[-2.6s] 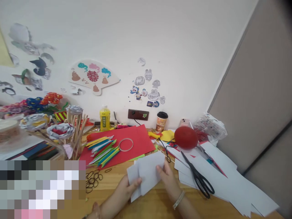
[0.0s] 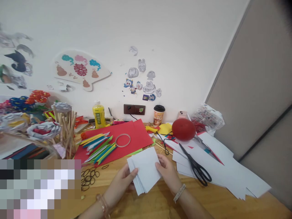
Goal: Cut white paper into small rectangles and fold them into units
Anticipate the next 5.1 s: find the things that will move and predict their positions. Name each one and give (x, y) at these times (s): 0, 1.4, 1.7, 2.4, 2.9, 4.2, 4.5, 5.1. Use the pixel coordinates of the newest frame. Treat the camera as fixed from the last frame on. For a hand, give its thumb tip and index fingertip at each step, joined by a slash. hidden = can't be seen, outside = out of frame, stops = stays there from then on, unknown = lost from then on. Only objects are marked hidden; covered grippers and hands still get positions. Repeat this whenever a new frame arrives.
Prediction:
thin stack of white paper: (147, 168) (142, 170) (142, 184) (142, 192) (143, 192) (140, 178) (141, 177) (140, 172)
stack of white paper squares: (140, 176) (127, 178) stops
left hand: (140, 168)/(141, 164) (137, 171)/(136, 167) (135, 184)/(135, 181) (141, 178)/(145, 172) (144, 177)/(144, 175) (141, 179)/(147, 171) (142, 181)/(147, 168) (142, 179)/(144, 165)
right hand: (154, 164)/(154, 156) (146, 173)/(146, 168) (144, 180)/(139, 177) (146, 182)/(141, 172) (148, 177)/(143, 174) (145, 174)/(139, 173) (145, 175)/(142, 177) (143, 183)/(144, 160)

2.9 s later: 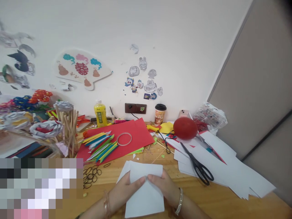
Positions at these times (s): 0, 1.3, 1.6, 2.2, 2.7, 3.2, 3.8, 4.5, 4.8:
thin stack of white paper: (145, 190) (141, 176) (142, 176) (141, 170) (143, 188) (146, 185) (147, 187) (144, 179) (145, 178)
left hand: (146, 176)/(146, 173) (142, 178)/(148, 170) (143, 179)/(149, 166) (143, 178)/(146, 163) (147, 175)/(152, 180) (152, 180)/(152, 193) (154, 185)/(154, 200) (156, 191)/(150, 201) (153, 199)/(155, 191)
right hand: (150, 176)/(145, 172) (146, 173)/(141, 172) (147, 174)/(143, 175) (145, 181)/(146, 158) (148, 171)/(147, 167) (150, 169)/(150, 168) (151, 171)/(149, 166) (145, 183)/(143, 175) (149, 174)/(148, 177)

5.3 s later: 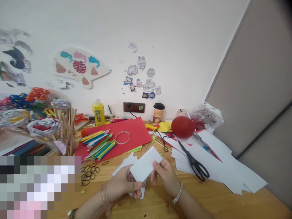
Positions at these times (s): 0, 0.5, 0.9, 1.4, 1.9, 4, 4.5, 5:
black scissors: (193, 162) (193, 162) (193, 162) (193, 162) (193, 162) (156, 172) stops
thin stack of white paper: (146, 165) (144, 164) (144, 156) (131, 171) (137, 164) (146, 145) stops
left hand: (145, 186)/(146, 180) (142, 184)/(141, 175) (134, 164)/(134, 156) (136, 161)/(134, 156) (137, 162)/(134, 167) (142, 145)/(142, 143) stops
right hand: (154, 161)/(152, 168) (158, 158)/(154, 169) (155, 161)/(157, 176) (135, 192)/(136, 167) (148, 168)/(143, 166) (157, 177)/(144, 179) (157, 171)/(145, 179) (162, 182)/(146, 179)

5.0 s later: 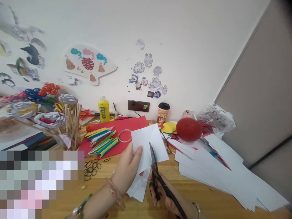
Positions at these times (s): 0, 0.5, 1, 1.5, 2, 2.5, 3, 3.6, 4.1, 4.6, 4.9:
thin stack of white paper: (149, 146) (150, 146) (149, 146) (150, 146) (148, 145) (148, 145) (147, 145) (148, 146) (150, 149) (151, 154) (152, 154)
left hand: (144, 146)/(144, 145) (145, 146)/(144, 146) (142, 148)/(144, 147) (142, 147)/(144, 144) (142, 145)/(143, 143) (141, 146)/(143, 144) (142, 146)/(143, 142) (144, 146)/(142, 149) (146, 149)/(145, 151) (148, 152)/(144, 141) (147, 152)/(143, 141)
right hand: (164, 188)/(147, 181) (165, 177)/(148, 181) (164, 178)/(149, 180) (168, 201)/(150, 178) (164, 205)/(151, 181) (162, 204)/(151, 182) (160, 198)/(152, 180) (162, 197)/(152, 181) (159, 195)/(152, 183) (163, 192)/(153, 179) (161, 190)/(153, 180)

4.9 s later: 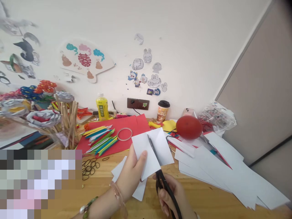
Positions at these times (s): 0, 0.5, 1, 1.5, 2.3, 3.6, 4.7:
black scissors: (160, 173) (160, 174) (161, 174) (163, 174) (193, 161) (198, 168) (198, 168)
thin stack of white paper: (151, 153) (150, 152) (150, 157) (151, 160) (127, 149) (143, 170) (143, 161)
stack of white paper rectangles: hidden hidden hidden (161, 155) (158, 162) (147, 171) hidden
left hand: (146, 151)/(142, 140) (146, 150)/(142, 141) (150, 154)/(148, 150) (153, 156)/(148, 151) (132, 148)/(130, 144) (142, 163)/(141, 157) (143, 169)/(142, 170)
right hand: (160, 190)/(152, 179) (159, 188)/(153, 179) (159, 183)/(153, 179) (159, 175)/(158, 185) (201, 171)/(196, 160) (153, 154)/(148, 152) (156, 154)/(150, 159)

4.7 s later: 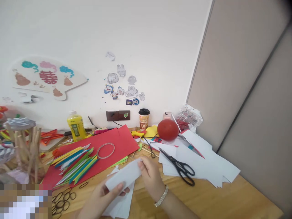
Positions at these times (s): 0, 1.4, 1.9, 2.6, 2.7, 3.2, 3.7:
thin stack of white paper: (125, 176) (125, 207) (123, 200) (121, 195) (121, 196) (123, 194) (124, 190)
left hand: (125, 184)/(125, 185) (133, 192)/(133, 199) (126, 181)/(131, 188) (118, 174)/(121, 183) (119, 175)/(122, 180) (127, 184)/(126, 171) (129, 186)/(128, 178)
right hand: (137, 165)/(132, 171) (128, 187)/(125, 188) (130, 178)/(126, 177) (130, 176)/(129, 167) (130, 175)/(129, 167) (130, 176)/(130, 166) (130, 175)/(131, 173)

